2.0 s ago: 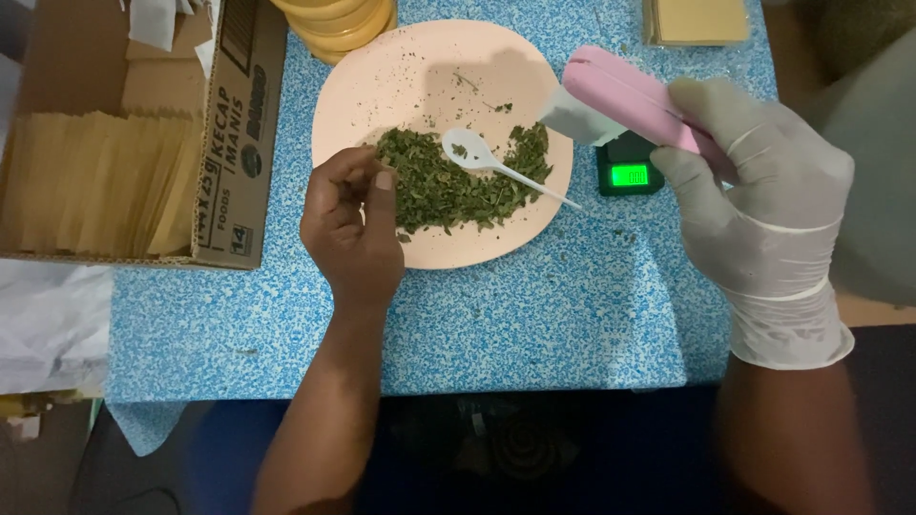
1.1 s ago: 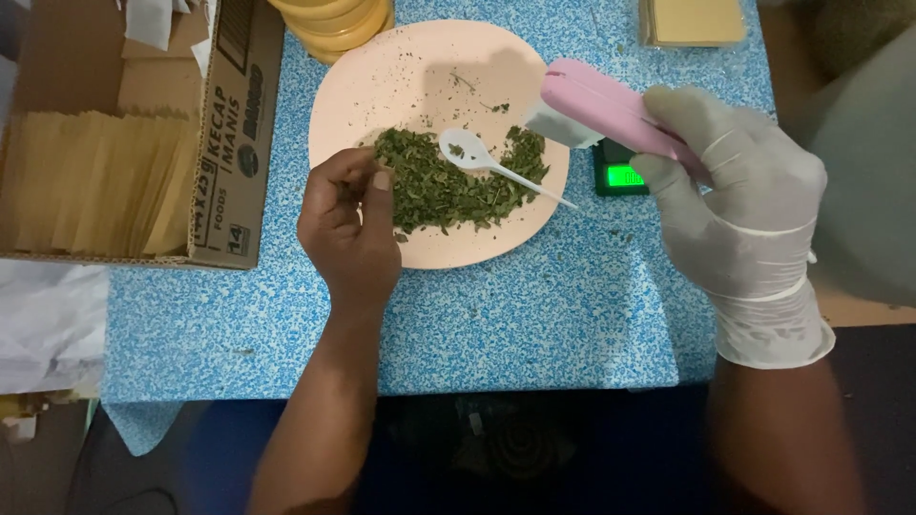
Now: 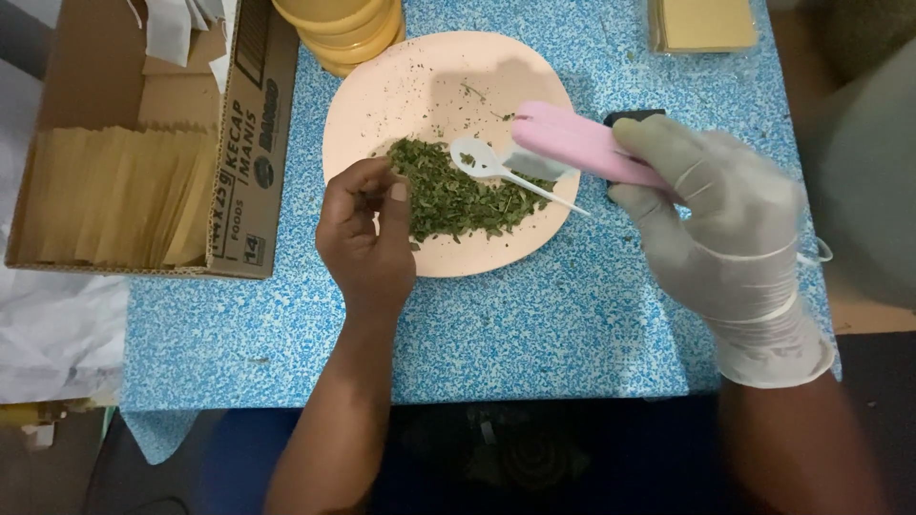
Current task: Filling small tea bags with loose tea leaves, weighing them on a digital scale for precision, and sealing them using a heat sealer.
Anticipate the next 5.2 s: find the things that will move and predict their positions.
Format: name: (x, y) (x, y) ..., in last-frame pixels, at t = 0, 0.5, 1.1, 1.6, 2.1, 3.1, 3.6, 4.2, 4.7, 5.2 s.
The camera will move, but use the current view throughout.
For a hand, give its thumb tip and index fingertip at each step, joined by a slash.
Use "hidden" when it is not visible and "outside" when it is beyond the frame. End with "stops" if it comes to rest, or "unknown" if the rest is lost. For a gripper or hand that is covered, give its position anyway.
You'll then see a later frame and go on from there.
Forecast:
pink heat sealer: (598, 152) (538, 196) (517, 213) (516, 211) (517, 211) (517, 211) (516, 212) (745, 97) (747, 124) (744, 141)
white filled tea bag: (538, 166) (483, 210) (472, 232) (473, 236) (474, 237) (475, 237) (474, 238) (465, 213) (435, 266) (421, 258)
left hand: (396, 187)/(386, 164) (445, 210)/(437, 161) (467, 223)/(465, 195) (459, 220)/(463, 199) (459, 220)/(460, 195) (459, 220)/(461, 202) (461, 221)/(462, 200) (448, 213)/(450, 204) (419, 268)/(423, 261) (410, 268)/(388, 281)
right hand: (621, 165)/(623, 130) (560, 205)/(557, 174) (536, 224)/(530, 190) (536, 221)/(528, 190) (536, 222)/(529, 191) (539, 221)/(529, 189) (539, 220)/(529, 189) (742, 123)/(750, 109) (724, 147)/(753, 101) (717, 152)/(747, 163)

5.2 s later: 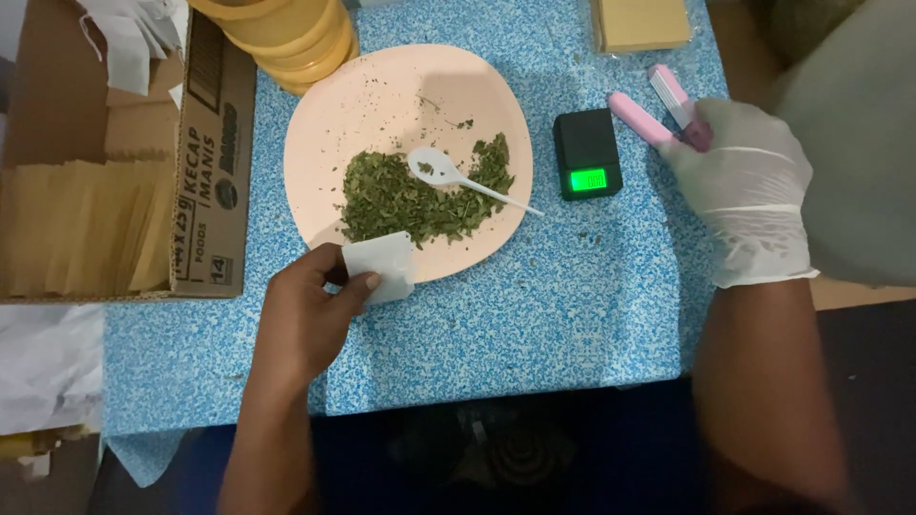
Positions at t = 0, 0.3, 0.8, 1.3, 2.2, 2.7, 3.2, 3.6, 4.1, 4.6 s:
pink heat sealer: (681, 134) (662, 143) stops
kraft paper pouch: (644, 23) (644, 23) (644, 23) outside (334, 115) (285, 117) (294, 138) (301, 136) (291, 137) (269, 141)
left hand: (372, 277)/(351, 292) (371, 283)/(345, 301) (361, 276)/(339, 296) (356, 258)/(329, 244) (355, 171)/(351, 135) (323, 185)/(317, 162) (317, 191)/(320, 176) (323, 192)/(326, 176) (332, 198)/(327, 168) (326, 197)/(320, 182)
right hand: (663, 145)/(692, 154) (639, 74)/(681, 53) (663, 47)/(636, 40) (675, 45)/(657, 40) (428, 121)/(426, 102) (365, 186)/(352, 156) (357, 213)/(354, 177) (359, 211)/(359, 179) (355, 209)/(355, 174) (353, 210)/(346, 184)

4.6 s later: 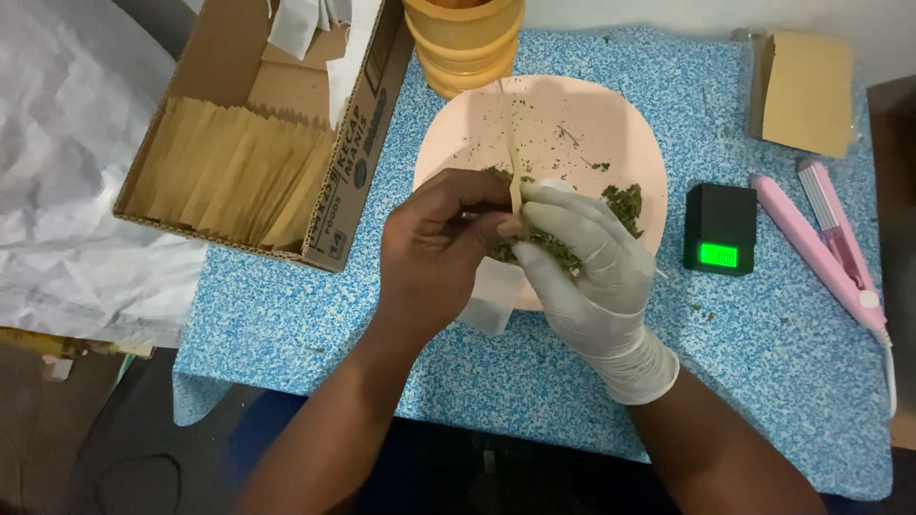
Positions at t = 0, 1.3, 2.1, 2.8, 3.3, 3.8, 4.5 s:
left hand: (513, 218)/(511, 202) (519, 222)/(517, 204) (521, 224)/(519, 205) (499, 203)/(508, 199) (501, 204)/(503, 203) (509, 208)/(508, 207) (515, 214)/(512, 212)

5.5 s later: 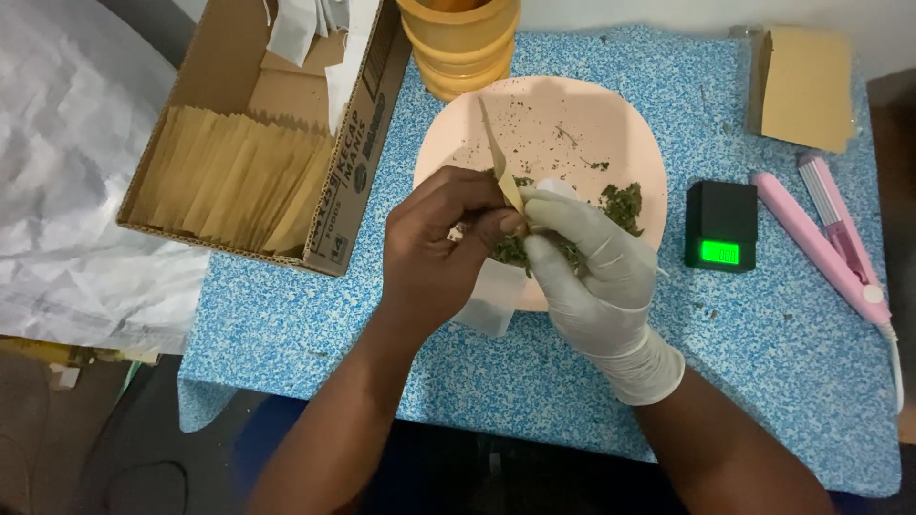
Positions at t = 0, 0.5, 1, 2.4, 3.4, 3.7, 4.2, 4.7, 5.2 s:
kraft paper pouch: (502, 166) (487, 185) (476, 185) (504, 182) (520, 194) (526, 202) (527, 204) (504, 210) (466, 218)
left hand: (520, 217)/(508, 208) (507, 221)/(486, 243) (499, 219)/(496, 231) (470, 180)/(465, 150) (484, 194)/(499, 178) (491, 198)/(516, 181) (463, 193)/(491, 185) (461, 195)/(427, 112) (443, 187)/(402, 110)
right hand: (534, 234)/(533, 206) (539, 228)/(533, 232) (527, 224)/(523, 214) (551, 211)/(553, 179) (542, 221)/(540, 168) (534, 234)/(539, 155) (538, 239)/(550, 134) (511, 213)/(546, 151) (493, 235)/(493, 213)

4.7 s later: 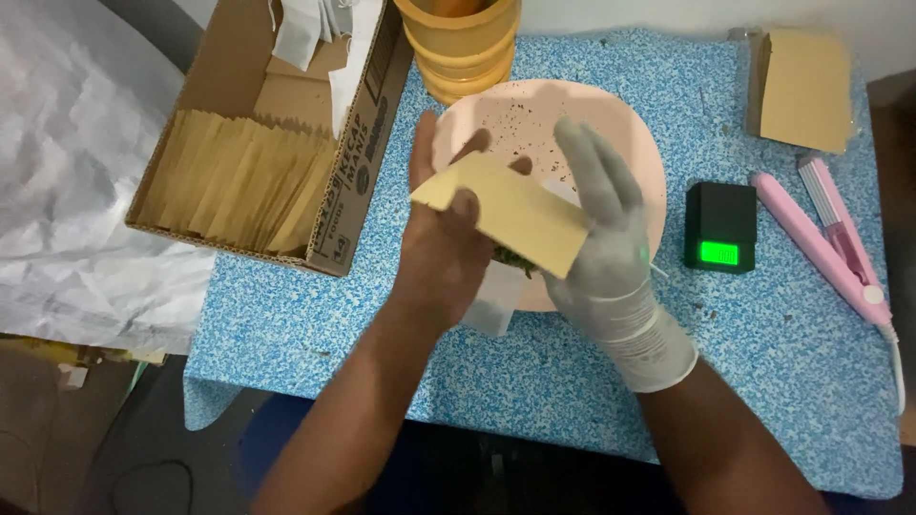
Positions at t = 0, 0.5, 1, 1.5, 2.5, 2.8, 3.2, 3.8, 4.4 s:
kraft paper pouch: (504, 210) (466, 218) (462, 217) (440, 199) (454, 208) (467, 208) (470, 205) (474, 206) (480, 211)
left hand: (461, 196)/(429, 115) (444, 188)/(404, 113) (447, 185)/(432, 120) (412, 171)/(383, 122) (394, 157)/(417, 125) (427, 164)/(444, 123) (437, 178)/(432, 117) (436, 171)/(430, 121) (415, 152)/(439, 137)
right hand: (511, 214)/(545, 153) (494, 236)/(494, 214) (485, 249)/(475, 217) (513, 239)/(495, 236) (493, 261)/(496, 260) (501, 252)/(480, 233) (506, 251)/(495, 237) (513, 245)/(482, 229) (497, 244)/(482, 212)

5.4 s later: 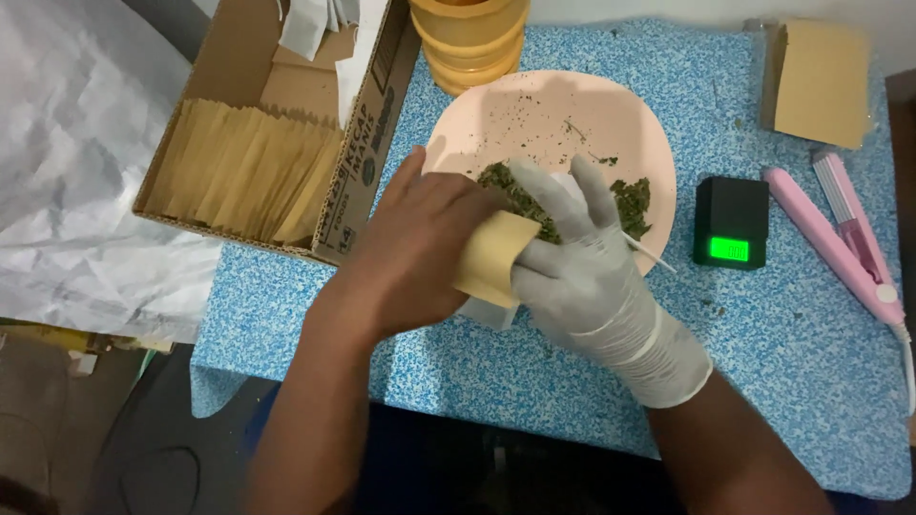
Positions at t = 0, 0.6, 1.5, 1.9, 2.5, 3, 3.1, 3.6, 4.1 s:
white filled tea bag: (490, 312) (490, 312) (544, 219) (565, 199) (562, 194) stops
kraft paper pouch: (490, 253) (442, 220) (463, 208) (491, 218) stops
left hand: (465, 284)/(510, 209) (446, 257)/(457, 179) (467, 236)/(464, 159) (484, 253)/(497, 177) (495, 257)/(503, 171) (501, 255)/(499, 165) (496, 263)/(499, 165) (500, 257)/(491, 159) (500, 253)/(493, 161)
right hand: (547, 247)/(534, 289) (519, 259)/(498, 232) (586, 211)/(576, 162) (621, 187)/(626, 126) (609, 182)/(618, 127) (605, 182)/(616, 132) (598, 184)/(612, 134) (601, 182)/(623, 131) (595, 184)/(616, 139)

